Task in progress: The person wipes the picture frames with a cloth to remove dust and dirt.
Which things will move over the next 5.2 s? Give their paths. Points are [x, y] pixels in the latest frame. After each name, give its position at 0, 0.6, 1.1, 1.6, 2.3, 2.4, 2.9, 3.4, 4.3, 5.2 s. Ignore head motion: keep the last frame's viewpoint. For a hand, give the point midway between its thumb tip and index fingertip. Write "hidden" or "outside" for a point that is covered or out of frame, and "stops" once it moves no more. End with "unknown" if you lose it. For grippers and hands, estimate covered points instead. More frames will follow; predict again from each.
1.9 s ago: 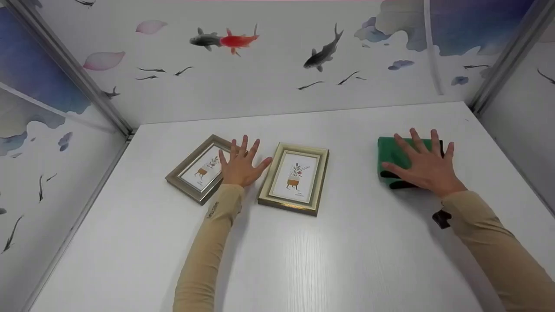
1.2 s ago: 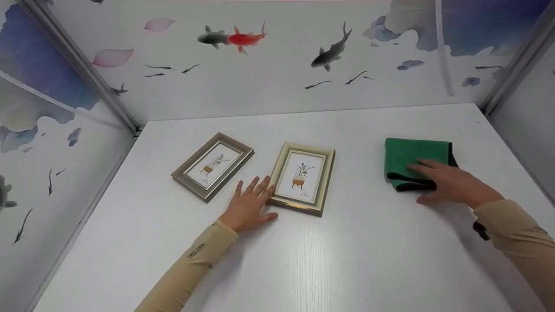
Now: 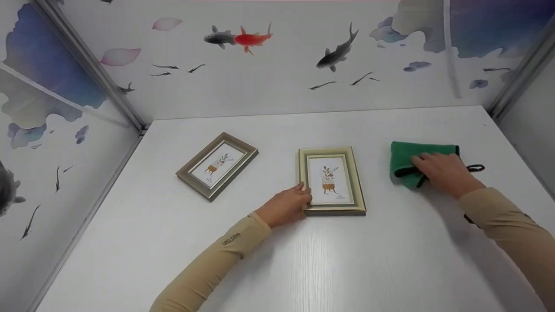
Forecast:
light gold picture frame: [330, 180] [355, 188] stops
green cloth with black trim: [423, 163] [412, 146] [367, 153] [355, 152] [351, 151] [361, 151] [365, 150] [331, 152] [361, 154] [366, 161]
left hand: [310, 210] [336, 217] [338, 218] [335, 212] [334, 213] [335, 212] [334, 213] [333, 216] stops
right hand: [424, 170] [418, 146] [367, 161] [351, 160] [353, 158] [362, 158] [360, 160] [333, 160] [364, 160] [367, 173]

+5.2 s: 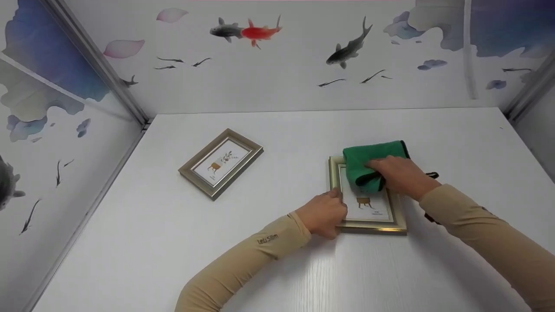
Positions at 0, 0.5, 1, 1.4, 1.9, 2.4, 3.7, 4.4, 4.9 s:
green cloth with black trim: [376, 164] [354, 165] [358, 161] [378, 164] [348, 165] [387, 157] [400, 193] [386, 155] [399, 191]
right hand: [376, 175] [351, 174] [363, 174] [379, 177] [354, 177] [392, 163] [406, 205] [393, 166] [405, 203]

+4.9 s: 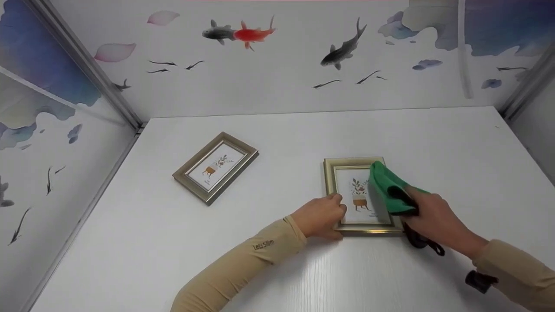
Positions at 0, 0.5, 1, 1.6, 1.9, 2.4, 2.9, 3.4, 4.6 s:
green cloth with black trim: [396, 193] [403, 200] [385, 163] [382, 163] [389, 186] [398, 209] [386, 181] [380, 168] [385, 184]
right hand: [402, 205] [408, 211] [395, 176] [388, 176] [395, 202] [405, 227] [393, 195] [386, 179] [394, 196]

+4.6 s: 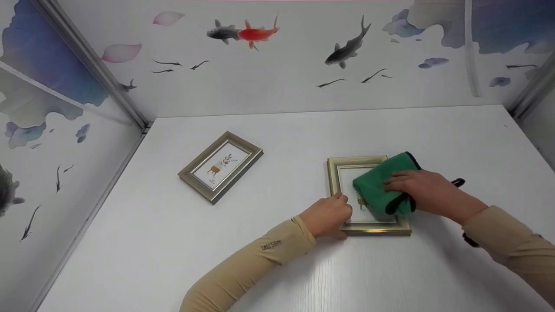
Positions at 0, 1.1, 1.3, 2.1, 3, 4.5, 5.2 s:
green cloth with black trim: [389, 184] [357, 167] [341, 172] [384, 169] [359, 166] [345, 186] [390, 192]
right hand: [399, 196] [354, 181] [343, 180] [386, 183] [356, 180] [354, 198] [397, 211]

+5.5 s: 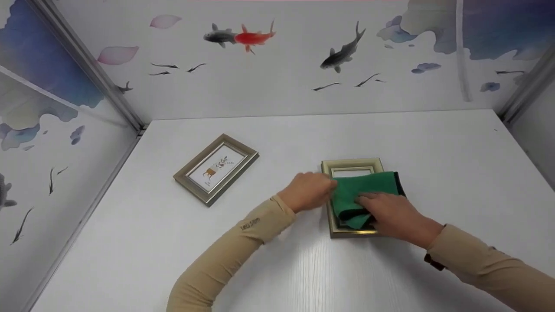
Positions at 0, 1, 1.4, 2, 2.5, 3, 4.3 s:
green cloth with black trim: [366, 198] [377, 199] [367, 207] [351, 216] [391, 215] [357, 222] [410, 247]
left hand: [336, 195] [339, 160] stops
right hand: [367, 214] [382, 217] [363, 223] [357, 231] [392, 233] [358, 236] [411, 260]

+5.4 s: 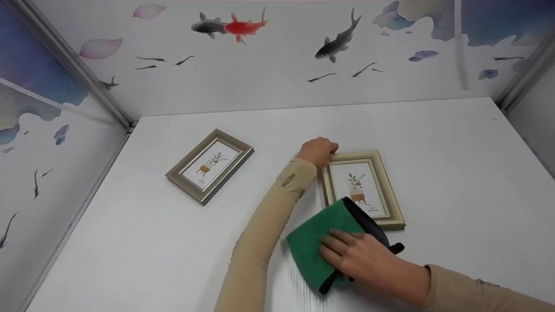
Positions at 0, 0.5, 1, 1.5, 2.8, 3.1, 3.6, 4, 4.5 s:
green cloth with black trim: [334, 244] [337, 218] [331, 179] [335, 197] [330, 207] [328, 220] [320, 190] [332, 220] [325, 192]
right hand: [331, 251] [338, 222] [334, 186] [338, 206] [336, 216] [339, 227] [335, 198] [346, 224] [336, 194]

